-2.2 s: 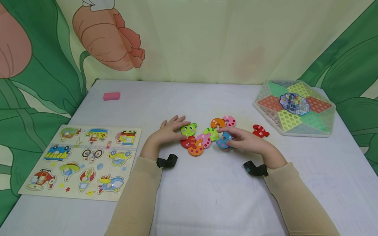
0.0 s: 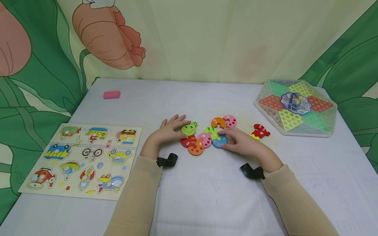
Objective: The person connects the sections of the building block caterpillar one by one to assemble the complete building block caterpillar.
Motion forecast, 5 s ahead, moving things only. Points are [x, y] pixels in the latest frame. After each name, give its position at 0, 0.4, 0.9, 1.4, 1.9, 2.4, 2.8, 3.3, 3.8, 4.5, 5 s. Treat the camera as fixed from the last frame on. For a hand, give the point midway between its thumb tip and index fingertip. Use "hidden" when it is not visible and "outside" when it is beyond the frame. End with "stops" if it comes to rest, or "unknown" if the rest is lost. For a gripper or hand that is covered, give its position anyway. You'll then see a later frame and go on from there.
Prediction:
yellow caterpillar block: [254, 136] [254, 136] [254, 136] [247, 140] [245, 139] [244, 138] [239, 138] [236, 138] [234, 139] [232, 143] [230, 148]
right hand: [222, 141] [227, 135] [259, 125] [253, 138] [248, 141] [246, 139] [241, 138] [237, 139] [237, 141] [237, 139] [235, 143]

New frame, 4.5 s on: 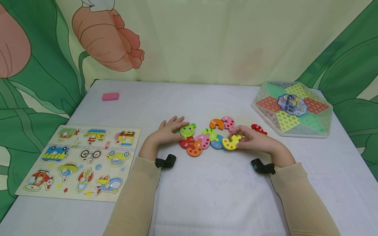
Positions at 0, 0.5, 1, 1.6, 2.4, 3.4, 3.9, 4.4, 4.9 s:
yellow caterpillar block: [230, 144] [228, 149] stops
red caterpillar block number 8: [259, 129] [259, 129] [259, 129] [259, 129] [259, 129] [256, 133] [255, 134] [247, 132] [241, 134]
right hand: [235, 140] [233, 144] [232, 147] [232, 147] [227, 124] [257, 134] [256, 135] [247, 134] [240, 133]

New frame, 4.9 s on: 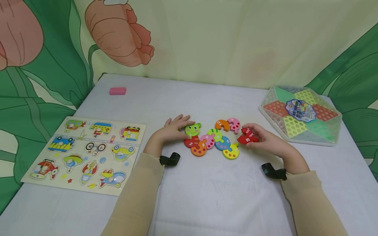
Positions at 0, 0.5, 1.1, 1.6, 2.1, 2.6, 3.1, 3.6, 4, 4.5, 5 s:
red caterpillar block number 8: [248, 137] [245, 140] [241, 143] stops
pink spotted caterpillar block: [234, 125] [234, 125] [234, 125] [234, 125] [234, 125] [234, 125] [235, 126] [236, 124] [244, 129] [250, 132] [256, 134]
right hand: [246, 136] [245, 138] [243, 140] [241, 144] [241, 146] [244, 134] [234, 129] [235, 127] [243, 129] [249, 133] [254, 135]

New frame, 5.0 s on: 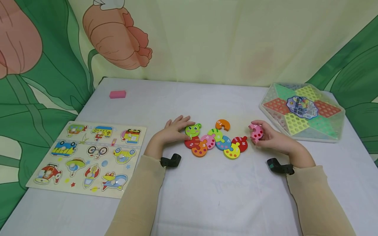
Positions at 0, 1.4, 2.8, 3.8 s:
pink spotted caterpillar block: [256, 132] [247, 136] stops
right hand: [255, 134] [249, 136] [241, 131] [226, 126]

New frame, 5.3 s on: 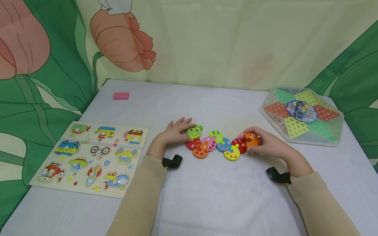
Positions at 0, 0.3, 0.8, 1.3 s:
orange caterpillar block number 10: [252, 140] [258, 143] [257, 146] hidden
right hand: [247, 142] [251, 142] [256, 146] unknown

